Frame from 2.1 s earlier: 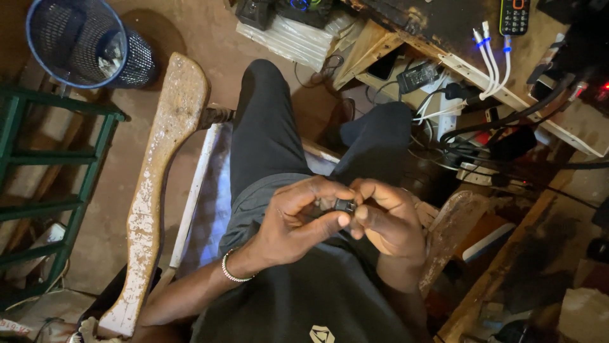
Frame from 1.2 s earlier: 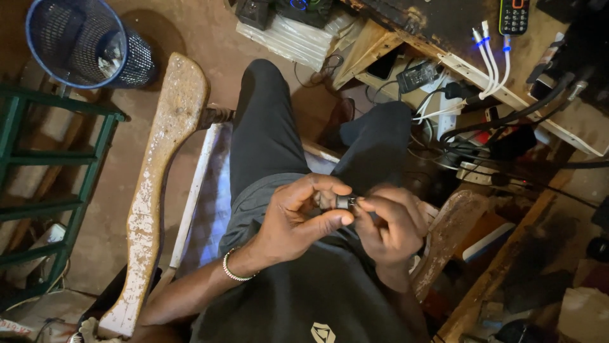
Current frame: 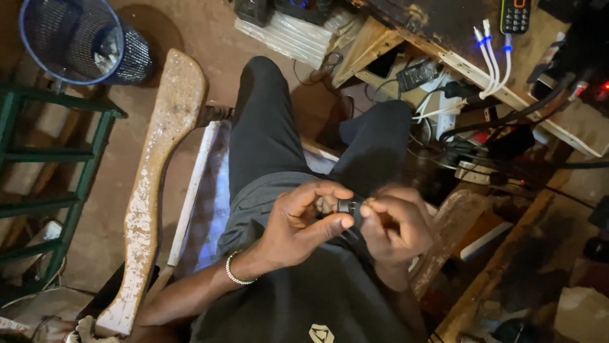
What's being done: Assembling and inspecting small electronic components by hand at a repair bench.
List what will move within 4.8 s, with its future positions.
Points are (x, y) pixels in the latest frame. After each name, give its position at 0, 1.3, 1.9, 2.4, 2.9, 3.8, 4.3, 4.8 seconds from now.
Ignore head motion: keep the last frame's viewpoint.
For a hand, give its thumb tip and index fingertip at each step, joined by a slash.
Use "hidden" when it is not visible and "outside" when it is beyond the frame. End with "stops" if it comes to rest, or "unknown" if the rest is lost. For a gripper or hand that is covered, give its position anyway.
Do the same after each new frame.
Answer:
right hand: (364, 201)/(372, 202) (348, 201)/(355, 201) (349, 195)/(350, 197) (356, 198)/(357, 198) (361, 190)/(357, 192) (351, 204)/(356, 203) (354, 192)/(352, 194) (358, 192)/(357, 192)

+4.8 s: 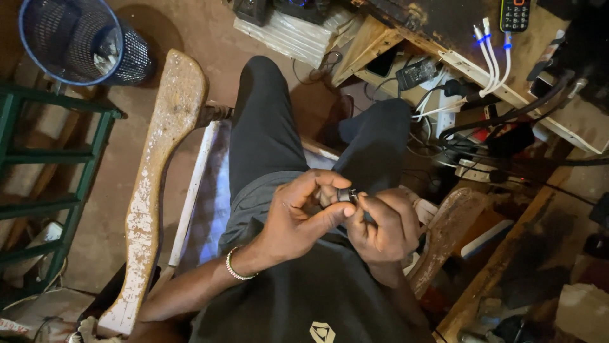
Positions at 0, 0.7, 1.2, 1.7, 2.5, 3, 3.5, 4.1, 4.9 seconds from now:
small dark cylindrical electronic component: (346, 195) (348, 207) (346, 202) (349, 214) (348, 207) (346, 204) (354, 205) (349, 198) (349, 202)
left hand: (351, 207)/(345, 182) (352, 219)/(346, 194) (351, 213)/(347, 191) (357, 228)/(349, 203) (353, 221)/(352, 196) (353, 216)/(351, 194) (361, 217)/(357, 189) (353, 210)/(348, 187) (353, 215)/(347, 189)
right hand: (360, 190)/(360, 190) (358, 205)/(360, 202) (363, 200)/(358, 194) (394, 188)/(394, 189) (363, 207)/(367, 205) (362, 204)/(360, 204) (364, 200)/(366, 201) (361, 194)/(361, 197) (359, 198)/(368, 200)

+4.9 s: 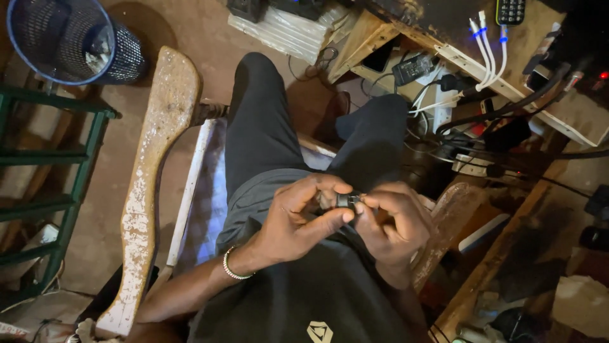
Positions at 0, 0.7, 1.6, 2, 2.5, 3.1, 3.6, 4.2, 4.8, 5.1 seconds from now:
small dark cylindrical electronic component: (345, 201) (345, 200) (346, 202) (348, 205) (347, 206) (346, 207) (346, 208) (341, 212) (345, 218) (346, 218)
left hand: (350, 213)/(344, 188) (351, 210)/(346, 187) (350, 214)/(348, 189) (347, 211)/(354, 192) (347, 207)/(358, 192) (341, 210)/(356, 194) (339, 210)/(359, 194) (331, 216)/(356, 199) (339, 218)/(360, 205) (337, 219)/(360, 202)
right hand: (355, 197)/(365, 198) (355, 197)/(357, 198) (364, 199)/(367, 198) (365, 207)/(366, 205) (352, 207)/(359, 207) (362, 208)/(364, 207) (357, 213)/(357, 212) (353, 215)/(354, 214) (358, 225)/(355, 219) (358, 220)/(356, 219)

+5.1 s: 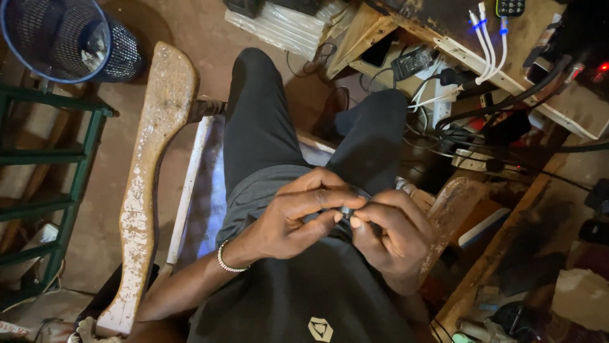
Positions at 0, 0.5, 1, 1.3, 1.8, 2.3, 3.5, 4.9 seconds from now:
left hand: (336, 213)/(360, 196) (340, 210)/(363, 196) (338, 209)/(363, 197) (338, 209)/(363, 202) (339, 208)/(361, 200) (335, 206)/(360, 199) (341, 216)/(346, 194) (338, 219)/(341, 200)

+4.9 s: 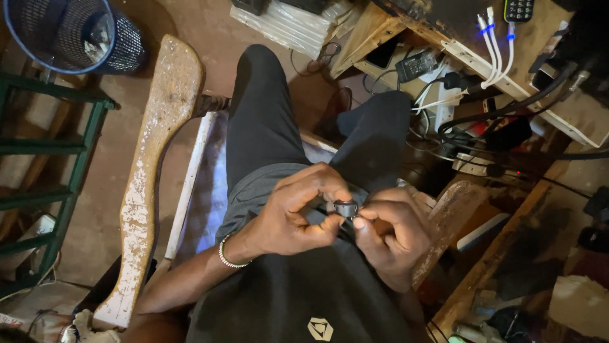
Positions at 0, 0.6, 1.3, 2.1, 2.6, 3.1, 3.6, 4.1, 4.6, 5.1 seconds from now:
small dark cylindrical electronic component: (345, 209) (347, 206) (349, 206) (348, 205) (328, 194) (307, 155) (361, 160) (301, 66) outside outside
left hand: (346, 217)/(348, 198) (346, 215)/(351, 197) (347, 216)/(348, 198) (347, 217)/(356, 192) (316, 197)/(323, 176) (273, 160)/(278, 144) (315, 158)/(315, 144) (274, 73)/(284, 63) (236, 11)/(242, 3) (238, 8)/outside
right hand: (360, 215)/(362, 210) (361, 213)/(361, 205) (360, 213)/(366, 197) (359, 213)/(365, 197) (383, 47)/(382, 44) (541, 134)/(552, 131) (569, 235)/(562, 231) (404, 132)/(411, 124) (373, 43)/(377, 45) (363, 39)/(364, 34)

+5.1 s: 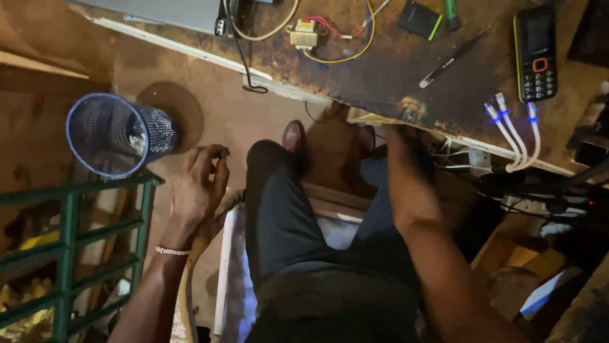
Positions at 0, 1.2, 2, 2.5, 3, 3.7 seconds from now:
small dark cylindrical electronic component: (224, 152) (222, 187) (181, 114) (134, 28) hidden hidden
left hand: (224, 161)/(224, 153) (225, 180)/(220, 171) (158, 40)/(164, 32) (166, 229)/(168, 215) (180, 331)/(188, 331) (264, 185)/(266, 175)
right hand: (370, 96)/(370, 89) (281, 167)/(284, 161) (369, 301)/(371, 274) (387, 327)/(389, 299) outside/(282, 337) (442, 331)/(446, 315)

